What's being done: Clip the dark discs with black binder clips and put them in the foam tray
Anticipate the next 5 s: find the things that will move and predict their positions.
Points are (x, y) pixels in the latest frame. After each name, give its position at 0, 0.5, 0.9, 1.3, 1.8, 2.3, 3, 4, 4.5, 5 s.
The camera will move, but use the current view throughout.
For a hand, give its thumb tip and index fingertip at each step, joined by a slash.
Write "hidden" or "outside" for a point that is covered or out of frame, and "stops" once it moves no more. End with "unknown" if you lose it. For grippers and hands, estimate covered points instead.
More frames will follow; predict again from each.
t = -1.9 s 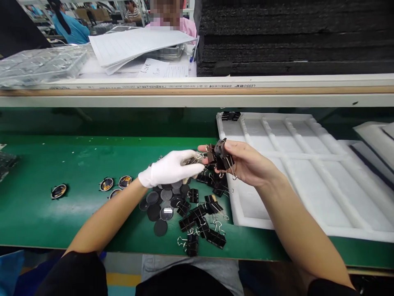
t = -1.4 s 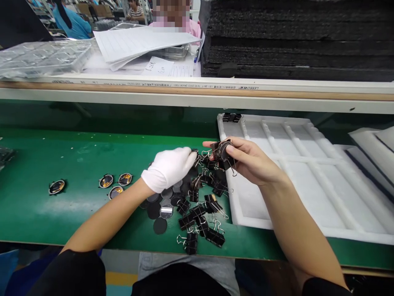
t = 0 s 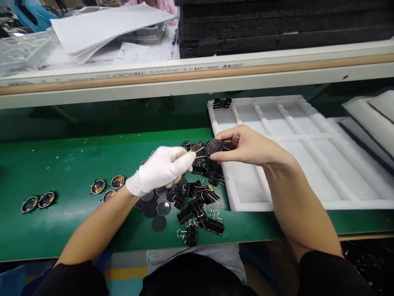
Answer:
dark disc on watch case with binder clip: (215, 148) (223, 166) (226, 152) (229, 159) (220, 154) (203, 150) (229, 120) (221, 109) stops
black binder clip: (199, 150) (211, 168) (207, 159) (212, 169) (204, 157) (191, 150) (220, 123) hidden hidden hidden
round watch case with orange interior: (118, 182) (118, 182) (118, 182) (118, 182) (118, 182) (118, 182) (118, 182) (118, 182) (120, 183) (129, 172)
left hand: (194, 155)/(187, 170) (204, 174)/(193, 185) (199, 169)/(183, 177) (208, 180)/(184, 184) (202, 167)/(193, 168) (194, 151)/(184, 164) (190, 151)/(187, 143) (136, 139)/(136, 144) (127, 187)/(121, 176) (135, 175)/(134, 162)
right hand: (211, 161)/(214, 156) (220, 178)/(223, 177) (219, 161)/(212, 160) (222, 170)/(216, 169) (217, 156)/(211, 159) (208, 167)/(199, 128) (225, 124)/(222, 121) (206, 164)/(205, 158) (198, 170)/(198, 163) (160, 178)/(160, 170)

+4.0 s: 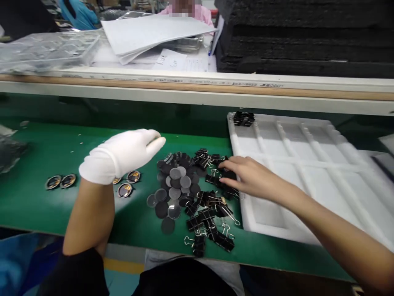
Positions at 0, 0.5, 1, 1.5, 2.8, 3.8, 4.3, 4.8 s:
round watch case with orange interior: (134, 177) (135, 176) (145, 167) (176, 158) (214, 162) (231, 158) (224, 169) (226, 178)
dark round disc: hidden hidden (177, 165) (191, 159) (214, 159) (233, 156) (225, 167) (227, 176)
black binder clip: hidden hidden hidden hidden hidden (210, 158) (214, 158) (213, 166)
left hand: (163, 139)/(159, 143) (141, 182)/(136, 170) (150, 171)/(151, 158) (179, 145)/(184, 144) (215, 161)/(212, 142) (208, 150)/(201, 160) (212, 155)/(195, 173) (210, 172)/(189, 176)
right hand: (224, 174)/(222, 168) (213, 178)/(214, 171) (175, 179)/(175, 172) (190, 167)/(190, 151) (213, 163)/(211, 153) (231, 158)/(228, 152) (223, 175)/(220, 163) (223, 184)/(219, 172)

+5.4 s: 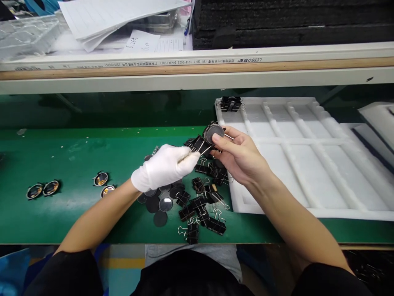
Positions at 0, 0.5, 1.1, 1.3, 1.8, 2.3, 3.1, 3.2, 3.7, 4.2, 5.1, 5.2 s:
round watch case with orange interior: (214, 136) (223, 129) (211, 144) (201, 156) (205, 165) (217, 149) (219, 151) (213, 151) (212, 151) (238, 107) hidden hidden
dark round disc: (214, 134) (224, 127) (211, 142) (201, 154) (206, 162) (218, 148) (219, 149) (212, 149) (211, 150) (238, 106) (231, 112) (231, 112)
black binder clip: (203, 146) (219, 137) (216, 156) (210, 166) (217, 166) (229, 153) (229, 151) (225, 149) (221, 151) (246, 106) hidden hidden
black binder clip: hidden (203, 169) (192, 140) (192, 145) (195, 150) (203, 151) (205, 151) (201, 150) (201, 151) (229, 108) hidden hidden
left hand: (197, 156)/(183, 169) (202, 169)/(196, 175) (188, 139)/(183, 143) (185, 132)/(188, 143) (192, 158)/(172, 164) (192, 154)/(180, 171) (199, 152)/(191, 170) (195, 139)/(194, 171) (200, 156)/(187, 164) (195, 155)/(190, 138) (127, 134)/(142, 141) (103, 143)/(117, 148)
right hand: (209, 136)/(212, 133) (220, 125)/(221, 128) (207, 143)/(208, 137) (197, 159)/(199, 150) (199, 172)/(200, 160) (212, 151)/(211, 148) (210, 158)/(209, 150) (208, 157)/(207, 149) (208, 157)/(202, 146) (234, 112)/(236, 108) (244, 109)/(245, 100) (237, 125)/(234, 120)

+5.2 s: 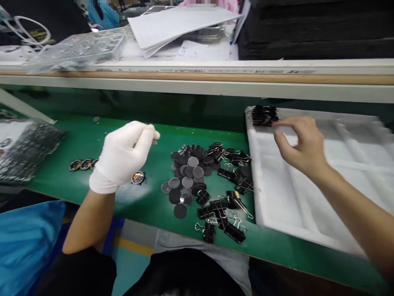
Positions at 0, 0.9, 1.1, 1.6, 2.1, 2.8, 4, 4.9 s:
round watch case with orange interior: (139, 177) (144, 176) (171, 173) (218, 162) (216, 165) (249, 159) (300, 142) (281, 149)
dark round disc: hidden hidden hidden hidden (171, 172) (238, 154) (287, 138) (268, 147)
black binder clip: hidden hidden hidden hidden hidden hidden (223, 158) (225, 133)
left hand: (153, 132)/(160, 138) (149, 177)/(138, 163) (174, 176)/(164, 154) (181, 168)/(183, 151) (176, 177)/(175, 167) (220, 143)/(223, 136) (227, 165)/(218, 158) (222, 124)/(229, 126)
right hand: (275, 134)/(271, 128) (229, 164)/(229, 163) (216, 166)/(209, 161) (220, 158)/(213, 157) (219, 159)/(211, 158) (237, 150)/(234, 152) (288, 128)/(287, 134) (265, 145)/(256, 140)

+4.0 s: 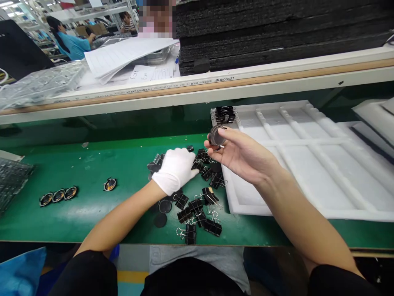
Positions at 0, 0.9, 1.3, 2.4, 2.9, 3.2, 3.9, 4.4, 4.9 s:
round watch case with orange interior: (217, 138) (208, 147) (201, 154) (192, 159) (198, 171) (202, 146) (203, 146) (218, 134) (203, 147)
dark round disc: (217, 136) (208, 145) (201, 153) (193, 158) (197, 170) (203, 144) (204, 144) (221, 133) (204, 145)
black binder clip: (193, 161) (180, 139) (179, 143) (184, 150) (186, 166) (185, 148) (193, 147) (215, 138) (205, 159)
black binder clip: hidden hidden hidden hidden hidden hidden hidden (189, 176) (182, 144)
left hand: (196, 167)/(189, 161) (174, 133)/(185, 133) (182, 145)/(186, 133) (184, 144)/(184, 149) (192, 172)/(170, 174) (185, 152)/(172, 163) (191, 150)/(188, 163) (195, 182)/(191, 173) (177, 137)/(178, 147)
right hand: (214, 128)/(218, 132) (203, 144)/(202, 141) (196, 154)/(194, 151) (190, 157)/(188, 153) (191, 177)/(188, 174) (201, 143)/(201, 141) (200, 141)/(199, 141) (218, 124)/(217, 131) (199, 144)/(197, 147)

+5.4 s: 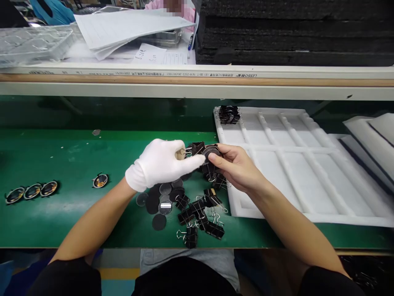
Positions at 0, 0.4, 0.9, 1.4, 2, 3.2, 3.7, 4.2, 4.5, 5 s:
round watch case with orange interior: (212, 155) (214, 156) (223, 153) (226, 159) (224, 160) (240, 119) hidden hidden hidden hidden
dark round disc: (212, 154) (214, 155) (223, 152) (226, 158) (224, 159) (240, 119) (229, 121) (230, 125) stops
black binder clip: (214, 169) (216, 171) (236, 154) (239, 156) (236, 158) (248, 119) hidden hidden hidden hidden
black binder clip: (197, 150) (199, 149) (209, 156) (211, 157) (213, 160) (233, 120) hidden hidden hidden hidden
left hand: (197, 157)/(177, 162) (199, 154)/(177, 163) (203, 162)/(188, 175) (205, 163)/(190, 178) (206, 164)/(192, 176) (192, 174)/(186, 166) (188, 180)/(184, 175) (160, 160)/(158, 159) (102, 170)/(91, 157) (52, 182)/(60, 174)
right hand: (208, 156)/(201, 155) (212, 153)/(205, 153) (219, 159)/(218, 152) (223, 162)/(220, 156) (219, 166)/(217, 158) (240, 126)/(237, 122) (232, 125)/(232, 118) (203, 163)/(200, 158) (205, 175)/(201, 165) (191, 190)/(185, 185)

